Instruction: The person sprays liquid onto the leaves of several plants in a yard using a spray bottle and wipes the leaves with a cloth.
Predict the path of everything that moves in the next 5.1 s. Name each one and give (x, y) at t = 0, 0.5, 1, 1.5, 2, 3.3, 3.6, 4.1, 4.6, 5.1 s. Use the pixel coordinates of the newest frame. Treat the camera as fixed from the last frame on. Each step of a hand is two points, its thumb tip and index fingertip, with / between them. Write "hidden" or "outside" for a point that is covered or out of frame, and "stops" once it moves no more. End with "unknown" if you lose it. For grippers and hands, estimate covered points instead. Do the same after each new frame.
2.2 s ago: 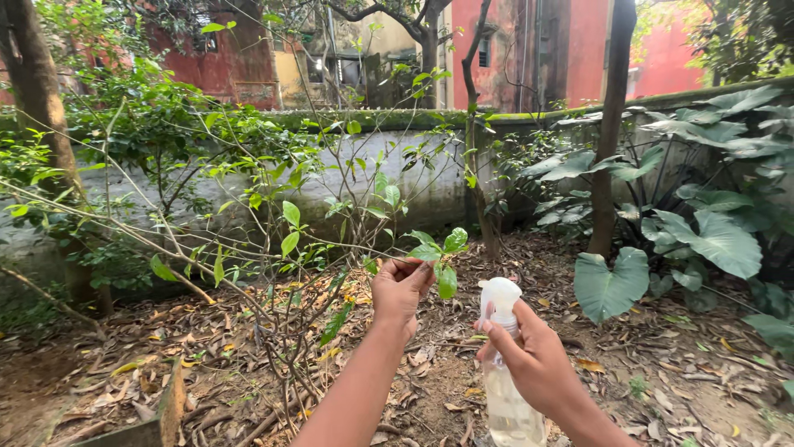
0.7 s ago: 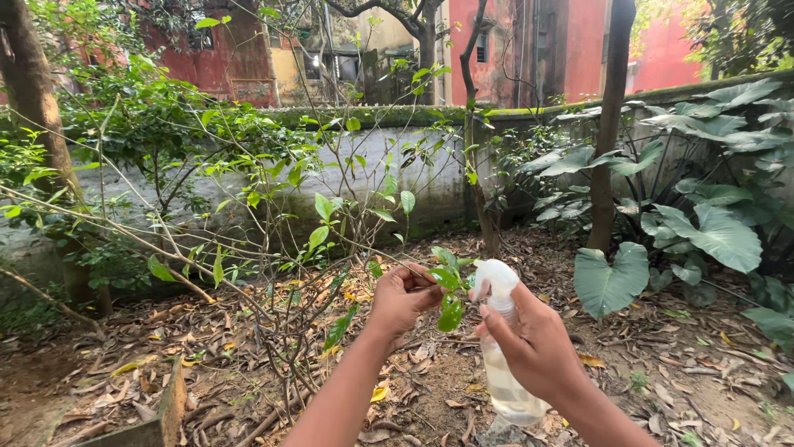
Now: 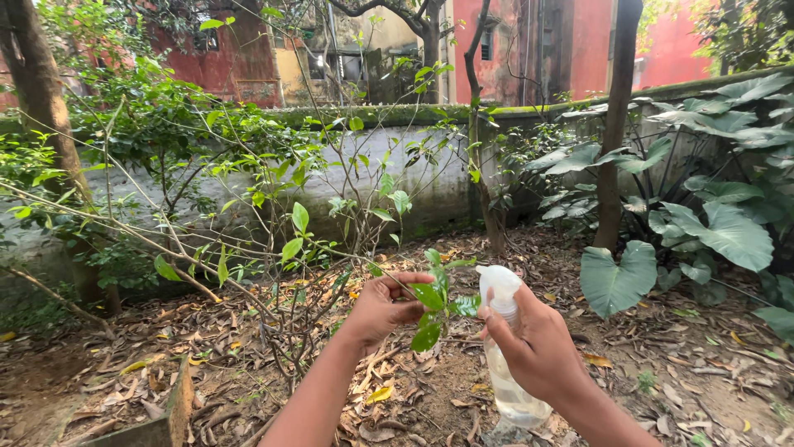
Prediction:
clear spray bottle with white trigger: (511, 355) (510, 354) (466, 344) (459, 373) (456, 384) (465, 369) (470, 365) (466, 360) (463, 351) (466, 334)
left hand: (425, 310)/(429, 280) (403, 331)/(411, 307) (362, 344)/(371, 316) (320, 287)/(335, 287) (388, 294)/(391, 289) (384, 306)/(353, 277) (375, 324)/(361, 267) (376, 342)/(364, 289) stops
right hand: (486, 314)/(488, 295) (491, 310)/(487, 297) (438, 313)/(437, 296) (426, 338)/(427, 338) (429, 356)/(425, 338) (438, 330)/(440, 315) (444, 327)/(443, 310) (437, 323)/(441, 320) (442, 312)/(450, 312) (452, 300)/(452, 294)

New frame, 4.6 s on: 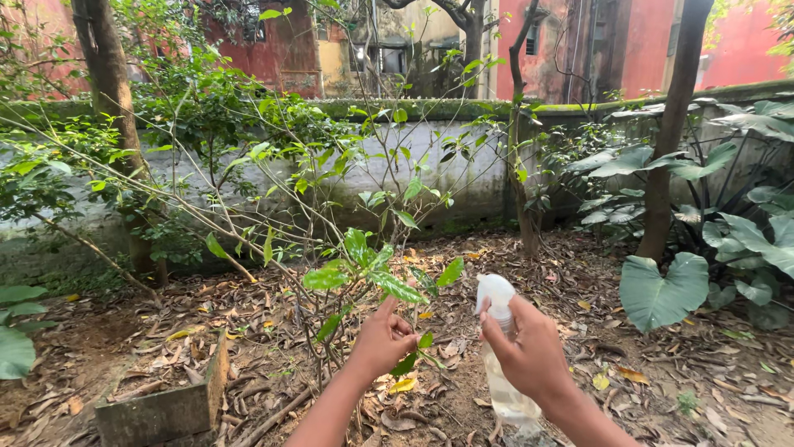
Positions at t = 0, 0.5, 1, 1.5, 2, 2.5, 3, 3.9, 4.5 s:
clear spray bottle with white trigger: (506, 360) (511, 343) (504, 363) (501, 337) (423, 307) (385, 275) (404, 296) (450, 332) (483, 320)
left hand: (414, 343)/(403, 287) (413, 345)/(407, 286) (411, 346)/(406, 291) (376, 362)/(371, 302) (331, 370)/(319, 302) (325, 351)/(306, 272) (320, 305)/(294, 259) (405, 316)/(388, 315) (407, 290)/(418, 294)
right hand: (486, 317)/(493, 318) (498, 306)/(497, 299) (477, 321)/(486, 319) (481, 302)/(476, 298) (407, 273)/(397, 267) (368, 243)/(356, 238) (389, 273)/(377, 258) (432, 324)/(410, 290) (467, 321)/(451, 290)

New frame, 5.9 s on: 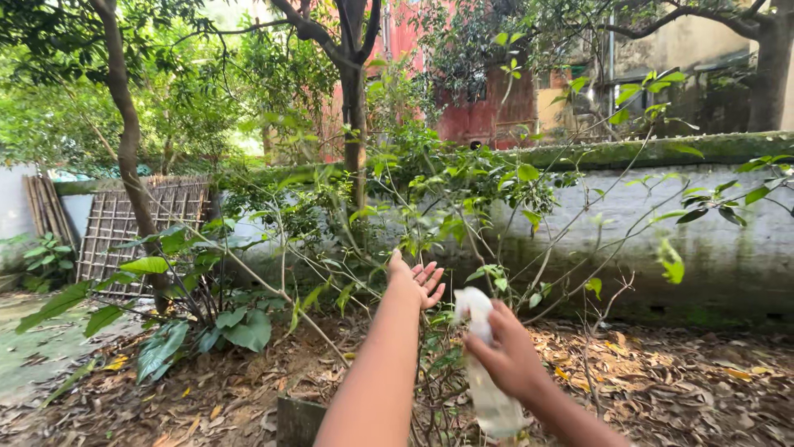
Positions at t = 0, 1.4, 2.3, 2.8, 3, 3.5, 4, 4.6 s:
clear spray bottle with white trigger: (488, 370) (498, 327) (533, 425) outside outside outside outside outside
left hand: (394, 251)/(421, 265) (406, 229)/(425, 240) (447, 278)/(451, 288) (489, 316)/(495, 319) (489, 319)/(496, 322) (485, 318)/(492, 322) (483, 316)/(489, 319) (450, 307)/(458, 308)
right hand: (465, 337)/(473, 328) (473, 289)/(479, 280) (519, 388)/(517, 376) (532, 419)/(533, 411) (539, 413)/(540, 411) (538, 422)/(541, 422) (540, 439)/(548, 436) (571, 432)/(568, 424)

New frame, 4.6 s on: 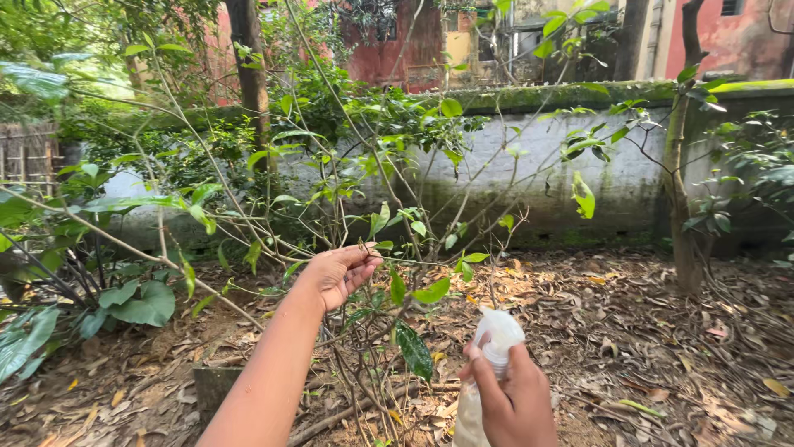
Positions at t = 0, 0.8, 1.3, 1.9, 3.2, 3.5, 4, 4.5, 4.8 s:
clear spray bottle with white trigger: (485, 391) (485, 379) (485, 342) (478, 337) (545, 338) (627, 337) (694, 280) (623, 225) (578, 183)
left hand: (363, 248)/(371, 249) (349, 258)/(360, 253) (339, 268)/(348, 266) (332, 276)/(340, 271) (349, 245)/(331, 225) (412, 227)/(379, 212) (538, 243)/(544, 220) (446, 182)/(433, 167) (412, 153)/(393, 140)
right hand: (476, 350)/(474, 343) (478, 347)/(479, 330) (468, 343)/(477, 318) (462, 346)/(475, 314) (531, 322)/(533, 308) (626, 302)/(623, 293) (705, 237)/(692, 230) (622, 182)/(602, 182) (574, 144)/(559, 142)

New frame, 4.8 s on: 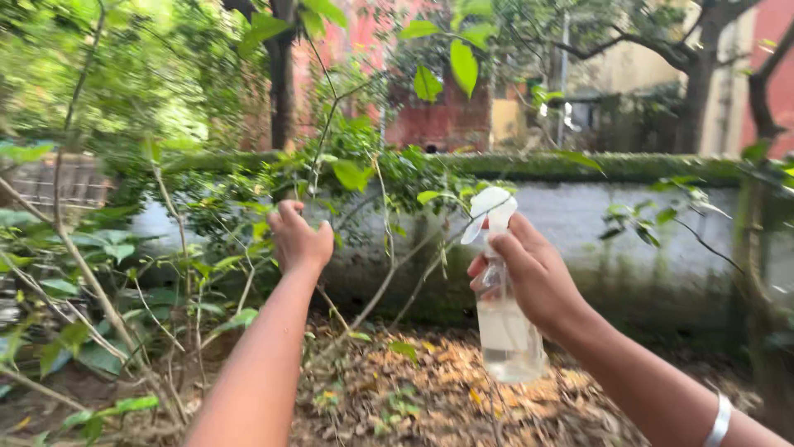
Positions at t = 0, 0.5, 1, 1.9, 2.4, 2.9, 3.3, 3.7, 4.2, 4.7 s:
clear spray bottle with white trigger: (504, 298) (490, 257) (496, 262) (657, 361) (690, 403) (686, 418) (690, 425) (701, 431) outside outside
left hand: (321, 220)/(295, 203) (313, 204)/(302, 192) (338, 233)/(328, 221) (379, 281)/(379, 265) (384, 282)/(381, 270) (385, 291)/(380, 281) (395, 294)/(391, 282) (406, 293)/(401, 282) (407, 296)/(404, 285) (408, 299)/(406, 289)
right hand: (497, 237)/(482, 230) (488, 207)/(471, 201) (491, 230)/(473, 230) (682, 378)/(634, 355) (707, 406)/(662, 391) (700, 422)/(661, 403) (695, 419)/(662, 407) (701, 414)/(669, 405) (717, 415)/(697, 416) (734, 437)/(696, 435)

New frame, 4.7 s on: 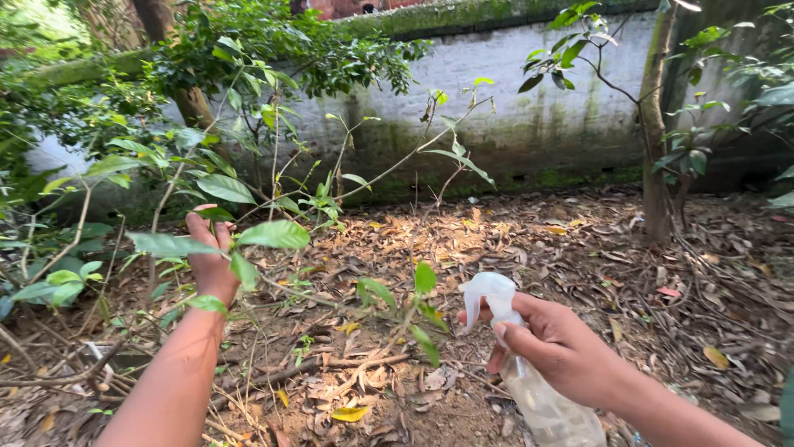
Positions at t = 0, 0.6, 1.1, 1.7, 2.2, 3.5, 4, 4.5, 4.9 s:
clear spray bottle with white trigger: (530, 372) (531, 381) (533, 381) (531, 399) (520, 375) (461, 272) (435, 269) (409, 266) (390, 263)
left hand: (219, 221)/(215, 210) (221, 216)/(206, 203) (217, 212)/(204, 203) (203, 217)/(195, 210) (200, 217)/(189, 206) (150, 213)/(127, 211) (70, 260)/(1, 243) (79, 359)/(46, 351) (88, 390)/(31, 388)
right hand: (498, 324)/(472, 324) (508, 331)/(484, 328) (515, 322)/(487, 311) (501, 340)/(473, 328) (499, 336)/(480, 333) (443, 271)/(435, 256) unknown

